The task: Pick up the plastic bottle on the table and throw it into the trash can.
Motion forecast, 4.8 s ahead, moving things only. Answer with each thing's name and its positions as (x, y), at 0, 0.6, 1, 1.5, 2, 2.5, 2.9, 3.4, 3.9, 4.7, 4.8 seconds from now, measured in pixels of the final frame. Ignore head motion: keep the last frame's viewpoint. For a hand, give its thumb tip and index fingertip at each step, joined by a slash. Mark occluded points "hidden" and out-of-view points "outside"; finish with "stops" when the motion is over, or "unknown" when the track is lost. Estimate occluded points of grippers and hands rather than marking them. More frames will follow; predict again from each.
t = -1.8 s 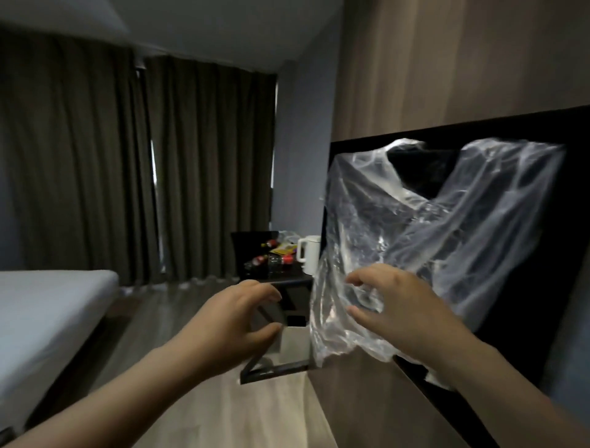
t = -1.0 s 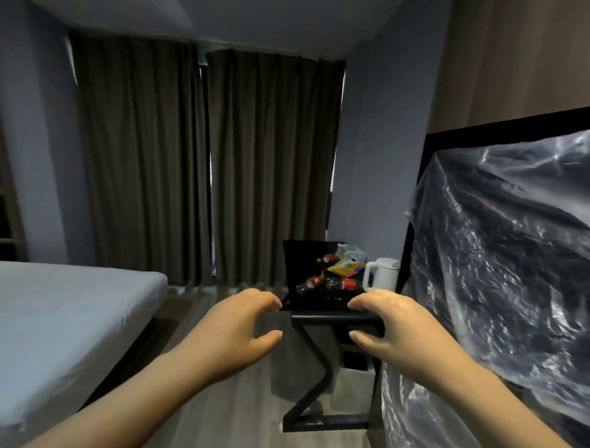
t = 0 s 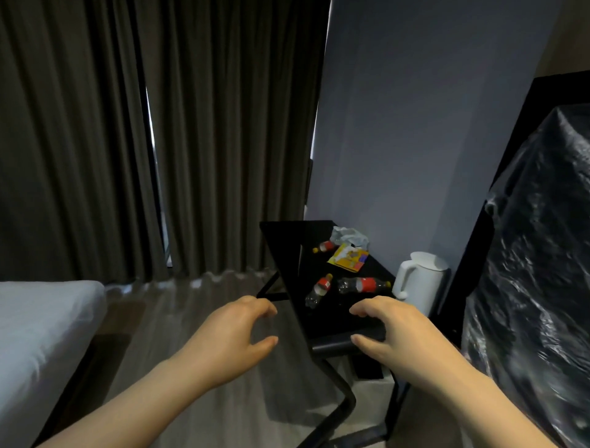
clear plastic bottle with red label and yellow cap: (362, 285) (362, 285) (362, 285) (362, 285) (362, 285) (362, 285) (361, 285) (368, 296) (358, 300) (356, 308) (356, 309)
left hand: (283, 334)/(284, 305) (292, 266)/(292, 256) (286, 246)/(288, 240) (299, 245)/(303, 241) (318, 250)/(320, 248) (322, 263)/(324, 262) (318, 267)/(321, 266) (319, 269)/(322, 269) (321, 271)/(323, 271) (324, 285)/(325, 274) (323, 286)/(326, 272)
right hand: (348, 333)/(343, 304) (337, 272)/(336, 261) (323, 257)/(326, 249) (327, 254)/(334, 247) (346, 258)/(346, 255) (344, 272)/(352, 268) (341, 281)/(352, 273) (346, 283)/(361, 282) (343, 291)/(346, 289) (345, 294)/(371, 288) (345, 294)/(372, 290)

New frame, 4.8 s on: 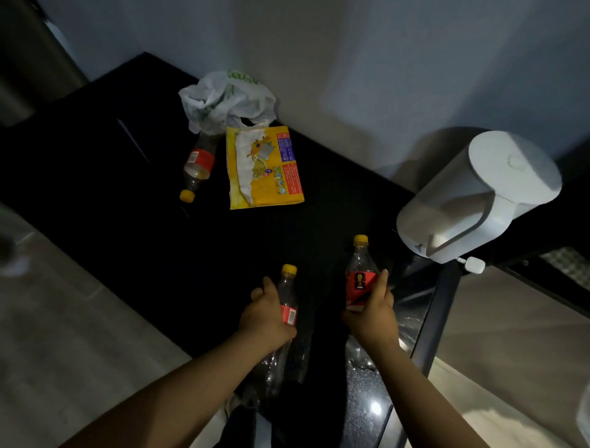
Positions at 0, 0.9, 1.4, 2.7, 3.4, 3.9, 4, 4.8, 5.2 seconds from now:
clear plastic bottle with red label and yellow cap: (360, 303) (367, 276) (422, 174) hidden hidden hidden hidden hidden hidden
clear plastic bottle with red label and yellow cap: (277, 333) (265, 279) (289, 153) hidden hidden hidden hidden hidden hidden
left hand: (293, 329)/(266, 271) (295, 272)/(267, 243) (323, 149)/(309, 110) unknown
right hand: (340, 308)/(387, 269) (349, 283)/(380, 246) (390, 167)/(462, 119) unknown

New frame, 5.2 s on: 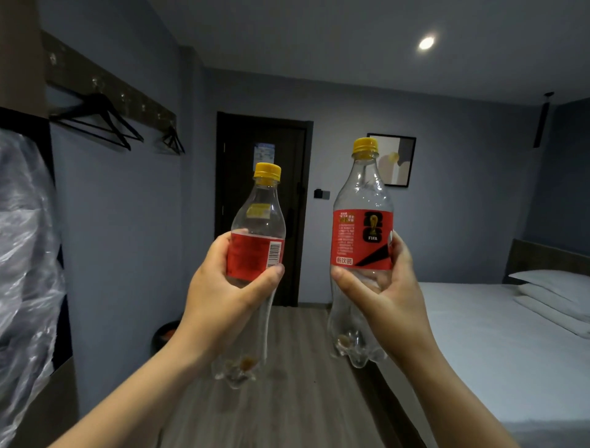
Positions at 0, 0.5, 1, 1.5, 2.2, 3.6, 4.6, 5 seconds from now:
clear plastic bottle with red label and yellow cap: (360, 258) (328, 224) (300, 218) (258, 208) (248, 205) (230, 206) (212, 229) (211, 246)
clear plastic bottle with red label and yellow cap: (252, 275) (275, 232) (263, 224) (229, 214) (226, 210) (215, 209) (197, 232) (194, 252)
left hand: (286, 267)/(260, 235) (290, 229)/(276, 212) (274, 221)/(264, 211) (238, 213)/(231, 204) (232, 207)/(226, 203) (219, 207)/(215, 204) (199, 230)/(196, 229) (196, 249)/(190, 251)
right hand: (338, 278)/(379, 221) (316, 231)/(338, 207) (291, 223)/(306, 206) (251, 212)/(264, 200) (243, 207)/(252, 199) (227, 206)/(233, 201) (210, 229)/(212, 226) (208, 247)/(209, 244)

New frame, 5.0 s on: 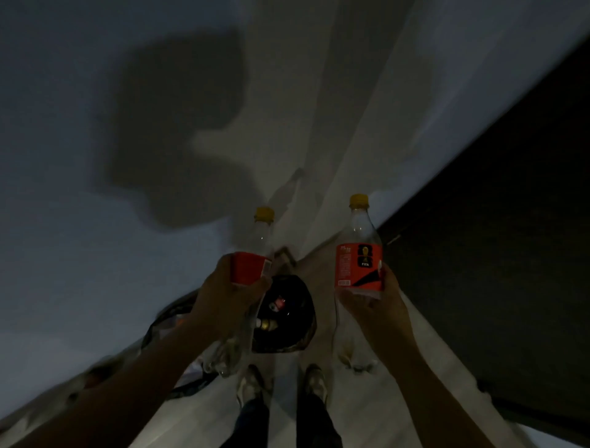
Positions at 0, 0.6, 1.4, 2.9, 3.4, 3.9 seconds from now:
clear plastic bottle with red label and yellow cap: (359, 285) (327, 322) (288, 316) hidden hidden hidden
clear plastic bottle with red label and yellow cap: (244, 289) (259, 343) (246, 346) (266, 320) (283, 311) hidden
left hand: (268, 274)/(246, 258) (275, 347)/(257, 325) (257, 343)/(244, 328) (275, 320)/(265, 310) (293, 310)/(280, 301) (294, 310)/(289, 294)
right hand: (337, 291)/(366, 260) (313, 325)/(330, 309) (284, 323)/(290, 317) (312, 322)/(313, 310) (316, 327)/(318, 315) (317, 327)/(321, 313)

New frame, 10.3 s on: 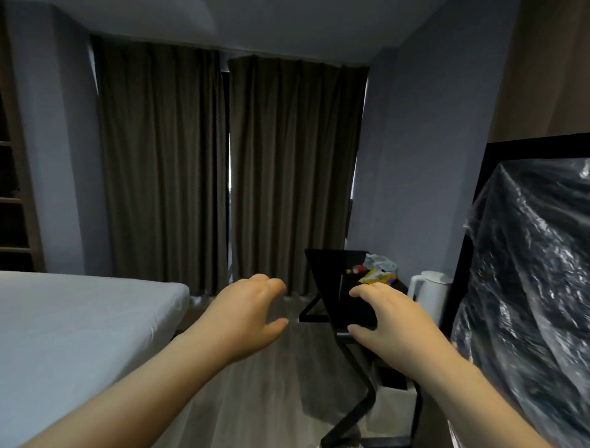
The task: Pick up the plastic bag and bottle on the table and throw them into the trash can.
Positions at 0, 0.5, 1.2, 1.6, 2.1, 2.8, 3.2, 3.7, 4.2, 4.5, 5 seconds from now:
left hand: (293, 315)/(291, 280) (270, 252)/(272, 237) (294, 229)/(295, 221) (299, 223)/(302, 217) (315, 225)/(319, 220) (335, 227)/(339, 225) (340, 226)/(343, 225) (343, 236)/(346, 236) (349, 246)/(351, 248) (351, 250)/(353, 251) (351, 251)/(353, 253)
right hand: (345, 321)/(343, 287) (299, 259)/(302, 240) (313, 236)/(315, 225) (316, 230)/(319, 223) (330, 232)/(335, 227) (349, 233)/(354, 231) (350, 232)/(356, 230) (357, 242)/(365, 239) (370, 247)/(383, 248) (370, 256)/(387, 255) (375, 256)/(385, 257)

